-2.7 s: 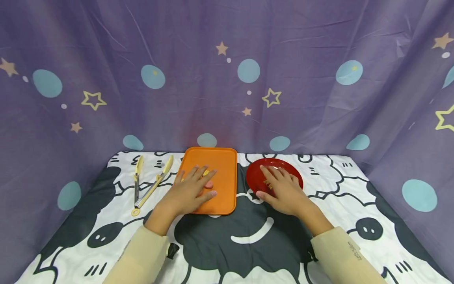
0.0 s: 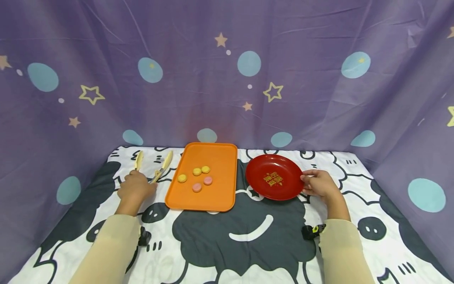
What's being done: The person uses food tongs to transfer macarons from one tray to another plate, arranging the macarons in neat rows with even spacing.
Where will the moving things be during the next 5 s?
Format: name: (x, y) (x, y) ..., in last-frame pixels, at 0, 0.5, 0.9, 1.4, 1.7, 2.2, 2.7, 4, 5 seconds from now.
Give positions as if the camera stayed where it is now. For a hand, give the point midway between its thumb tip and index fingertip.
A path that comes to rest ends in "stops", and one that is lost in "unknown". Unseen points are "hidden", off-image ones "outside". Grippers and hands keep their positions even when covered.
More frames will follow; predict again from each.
yellow food tongs: (148, 175) (147, 174) (148, 173) (151, 165) (155, 162) (160, 168) (167, 171) (172, 182) (165, 187)
left hand: (139, 183) (141, 183) (137, 180) (144, 170) (148, 169) (153, 170) (159, 171) (164, 184) (156, 189)

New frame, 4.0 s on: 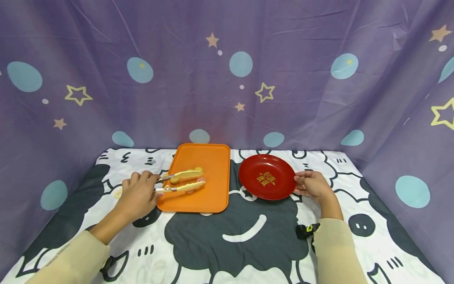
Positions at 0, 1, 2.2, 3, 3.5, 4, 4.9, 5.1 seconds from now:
yellow food tongs: (163, 185) (156, 190) (155, 194) (155, 194) (155, 193) (160, 185) (186, 170) (194, 168)
pink macaron: (189, 191) (189, 191) (192, 187) (192, 187) (193, 186) (197, 179) (225, 166) (233, 165)
left hand: (156, 186) (147, 191) (146, 196) (146, 196) (146, 195) (151, 188) (180, 170) (189, 168)

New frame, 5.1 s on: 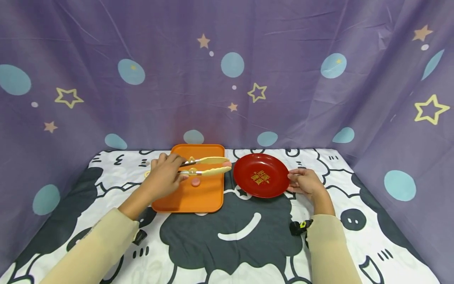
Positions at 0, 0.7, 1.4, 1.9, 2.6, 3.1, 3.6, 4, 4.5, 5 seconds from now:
yellow food tongs: (189, 168) (212, 166) (220, 168) (224, 165) (222, 164) (219, 163) (209, 162) (193, 164) (176, 171) (162, 182)
pink macaron: (227, 164) (246, 165) (251, 167) (254, 166) (250, 170) stops
left hand: (183, 168) (204, 167) (212, 167) (216, 166) (215, 165) (212, 163) (202, 163) (187, 167) (168, 172) (154, 184)

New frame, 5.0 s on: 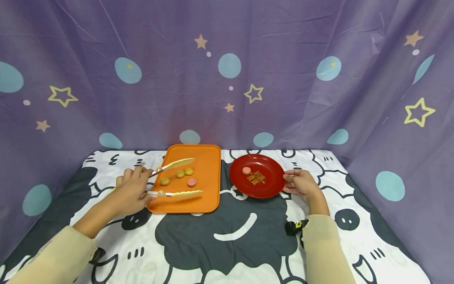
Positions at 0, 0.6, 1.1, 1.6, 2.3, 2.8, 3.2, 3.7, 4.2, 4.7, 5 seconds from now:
yellow food tongs: (158, 182) (153, 188) (154, 187) (155, 186) (156, 186) (155, 185) (155, 185) (156, 185) (157, 183) (168, 177) (179, 171)
pink macaron: (192, 182) (192, 182) (192, 182) (192, 182) (192, 180) (192, 180) (191, 181) (192, 181) (195, 178) (205, 173) (217, 170)
left hand: (150, 184) (145, 192) (145, 191) (147, 190) (148, 189) (147, 189) (147, 189) (147, 187) (150, 185) (161, 178) (172, 173)

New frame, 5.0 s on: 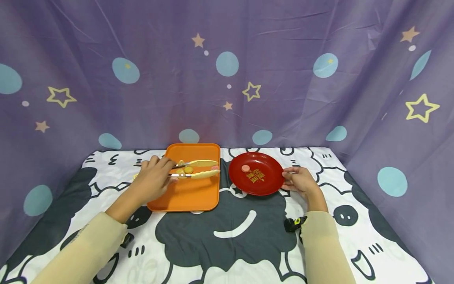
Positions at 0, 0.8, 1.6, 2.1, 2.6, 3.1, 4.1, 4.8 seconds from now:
yellow food tongs: (179, 170) (206, 162) (222, 163) (228, 162) (228, 163) (225, 161) (187, 163) (158, 173)
pink macaron: (216, 168) (241, 162) (253, 163) (257, 164) (256, 165) stops
left hand: (172, 172) (199, 164) (215, 164) (220, 164) (220, 164) (216, 162) (179, 164) (149, 175)

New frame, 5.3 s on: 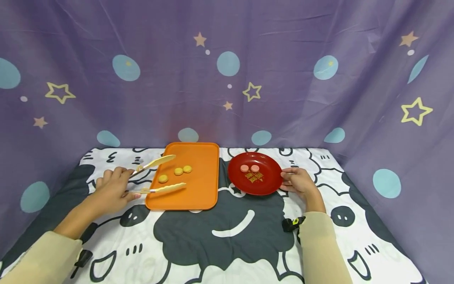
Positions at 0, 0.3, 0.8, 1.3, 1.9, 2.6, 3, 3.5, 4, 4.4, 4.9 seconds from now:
yellow food tongs: (141, 181) (135, 184) (136, 183) (142, 179) (144, 178) (145, 177) (145, 178) (145, 177) (146, 175) (149, 173) (156, 170)
yellow macaron: (178, 171) (178, 171) (178, 171) (178, 171) (178, 171) (178, 170) (179, 170) (179, 169) (180, 167) (183, 165) (192, 163)
left hand: (134, 183) (127, 187) (128, 185) (135, 182) (136, 181) (136, 182) (137, 182) (137, 182) (137, 178) (140, 176) (149, 173)

